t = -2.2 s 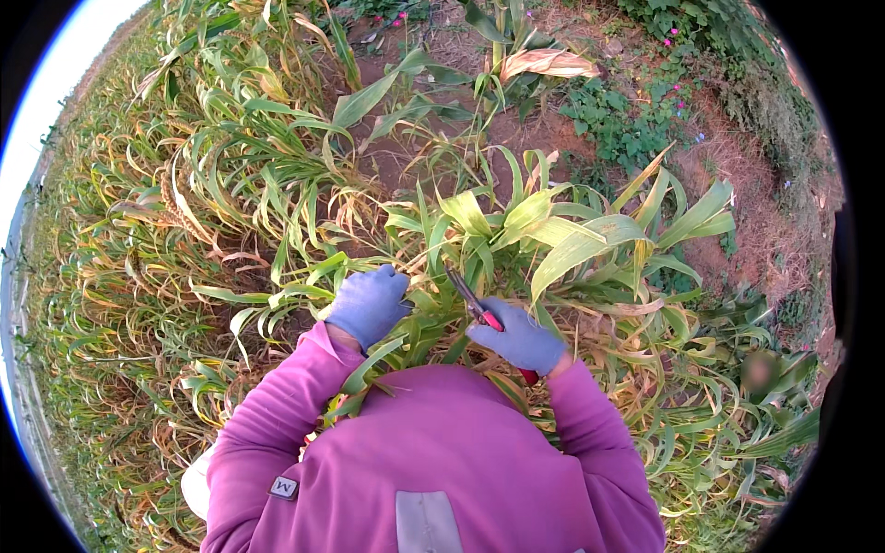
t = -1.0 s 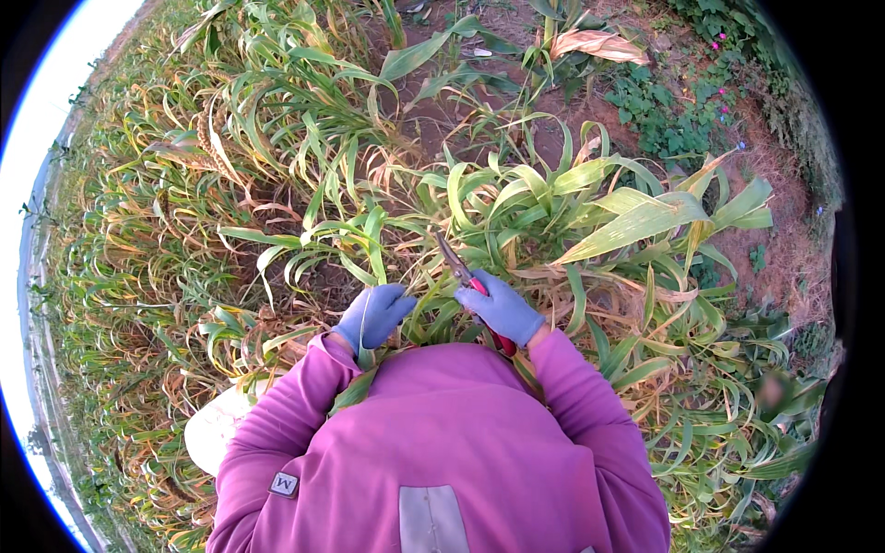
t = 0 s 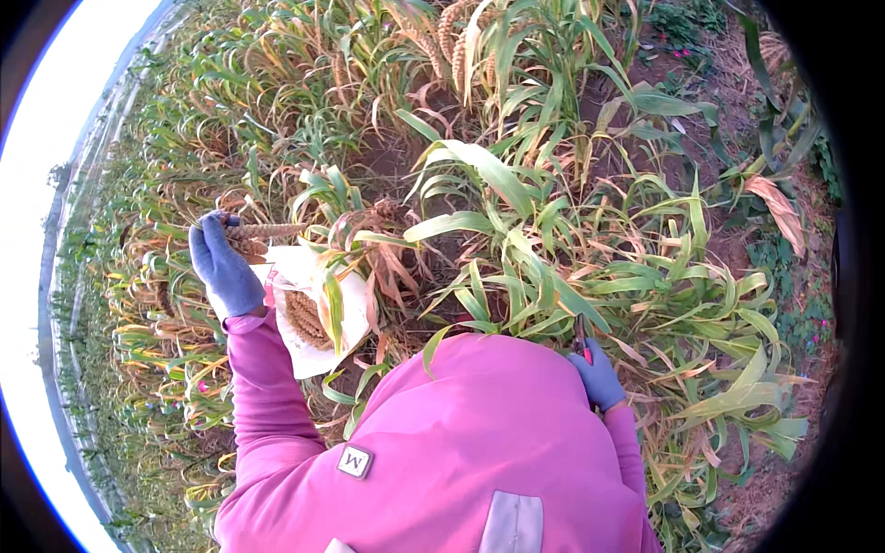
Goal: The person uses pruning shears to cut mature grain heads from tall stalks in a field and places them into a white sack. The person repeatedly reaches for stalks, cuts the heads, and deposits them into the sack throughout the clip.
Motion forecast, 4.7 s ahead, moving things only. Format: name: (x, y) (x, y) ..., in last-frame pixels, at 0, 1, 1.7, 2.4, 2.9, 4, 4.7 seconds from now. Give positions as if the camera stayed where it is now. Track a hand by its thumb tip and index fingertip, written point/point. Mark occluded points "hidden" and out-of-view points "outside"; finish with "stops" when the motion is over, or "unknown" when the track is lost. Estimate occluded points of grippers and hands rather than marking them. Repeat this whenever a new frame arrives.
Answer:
red-handled pruning shears: (585, 348) (579, 367) (600, 357) (599, 327) (594, 338) (666, 348) (589, 297)
left hand: (207, 223)/(222, 217) (609, 171)/(612, 168) (602, 261)/(604, 252) (596, 267)/(590, 267) (653, 232)/(656, 223) (623, 286)/(629, 275) (556, 279)/(550, 270)
right hand: (569, 357)/(576, 342) (564, 369)/(577, 357) (591, 356)/(598, 350) (595, 285)/(586, 298) (585, 328)/(588, 325) (673, 326)/(670, 320) (589, 280)/(580, 290)

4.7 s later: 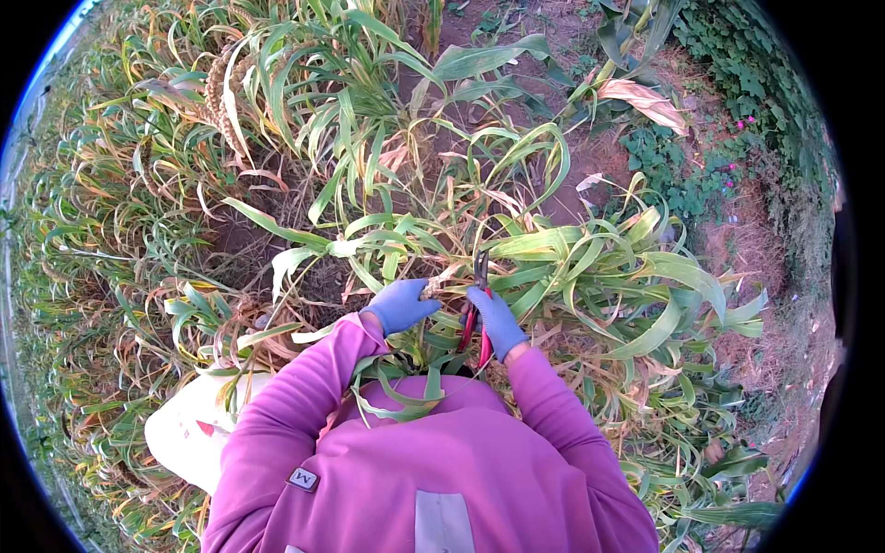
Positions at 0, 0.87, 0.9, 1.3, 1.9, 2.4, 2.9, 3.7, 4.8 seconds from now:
red-handled pruning shears: (478, 300) (428, 257) (430, 255) (500, 300) (526, 349) (540, 352) (483, 352) (479, 326) (425, 311)
small bunch of tan millet heads: (430, 289) (430, 302) (430, 300) (375, 227) (461, 274) (436, 316) (435, 290) (336, 249) hidden
left hand: (437, 302)/(428, 292) (448, 311)/(448, 296) (448, 309)/(447, 296) (400, 234)/(400, 232) (457, 286)/(483, 255) (439, 338)/(448, 333) (450, 308)/(447, 308) (352, 251)/(350, 250) (363, 319)/(369, 306)
right hand: (471, 286)/(466, 296) (407, 253)/(414, 248) (412, 254)/(420, 249) (485, 304)/(494, 292) (510, 358)/(520, 335) (527, 342)/(536, 331) (466, 361)/(481, 342) (462, 334)/(471, 325) (393, 316)/(400, 304)

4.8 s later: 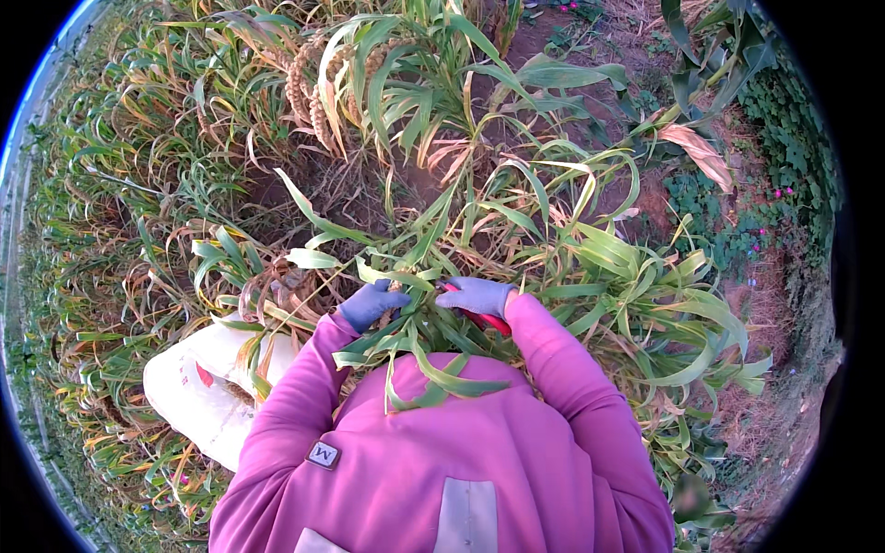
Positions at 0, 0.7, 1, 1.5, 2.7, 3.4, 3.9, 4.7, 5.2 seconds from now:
red-handled pruning shears: (467, 304) (489, 287) (487, 296) (495, 308) (620, 378) (630, 370) (634, 366) (560, 426) (581, 416)
small bunch of tan millet heads: hidden (243, 310) (136, 430) (207, 383) hidden hidden hidden hidden hidden
clump of leafy millet stalks: (636, 297) (636, 297) (636, 297) (636, 297) (636, 297) (639, 299) (657, 383) (624, 432) (637, 417)
left hand: (407, 299)/(414, 287) (249, 301)/(254, 293) (121, 421)/(122, 413) (190, 360)/(195, 359) (633, 377)/(647, 372) (628, 343)/(651, 329) (479, 339)/(473, 325) (478, 291)/(486, 281) (630, 305)/(638, 301)
right hand: (437, 302)/(442, 293) (474, 296)/(470, 281) (469, 300)/(466, 289) (479, 316)/(487, 310) (618, 370)/(621, 357) (541, 301)/(545, 292) (656, 355)/(641, 358) (584, 416)/(571, 421) (591, 403)/(582, 407)

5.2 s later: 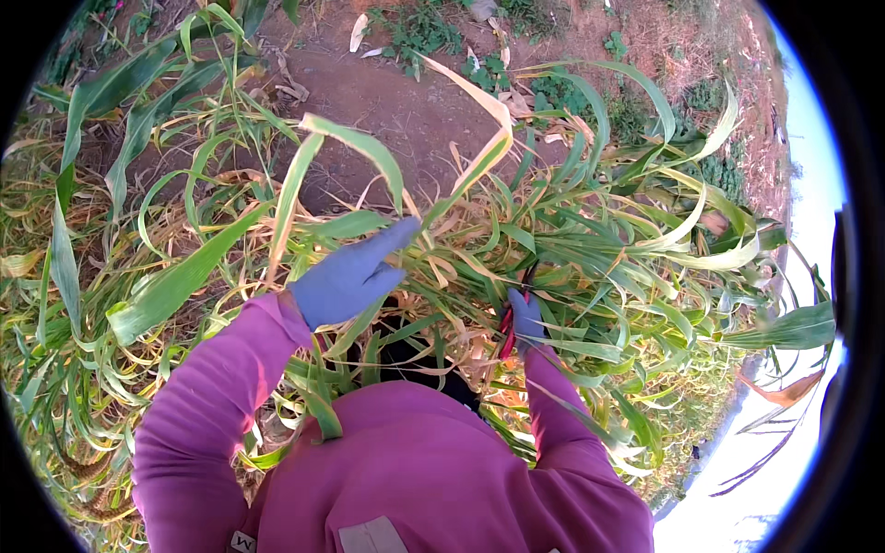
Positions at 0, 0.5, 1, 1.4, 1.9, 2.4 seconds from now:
red-handled pruning shears: (516, 310) (518, 308) (498, 283) (411, 254) (489, 270) (490, 281)
clump of leafy millet stalks: (574, 263) (583, 258) (572, 234) (541, 228) (565, 239) (578, 263)
left hand: (400, 274)/(410, 234) (467, 209)/(474, 200) (432, 216)/(427, 211) (410, 252)/(409, 246) (406, 267)/(406, 261) (439, 232)/(451, 210)
right hand: (512, 290)/(509, 297) (506, 304)/(502, 303) (488, 303)/(480, 279) (418, 259)/(400, 272) (488, 247)/(478, 255) (487, 281)/(475, 281)

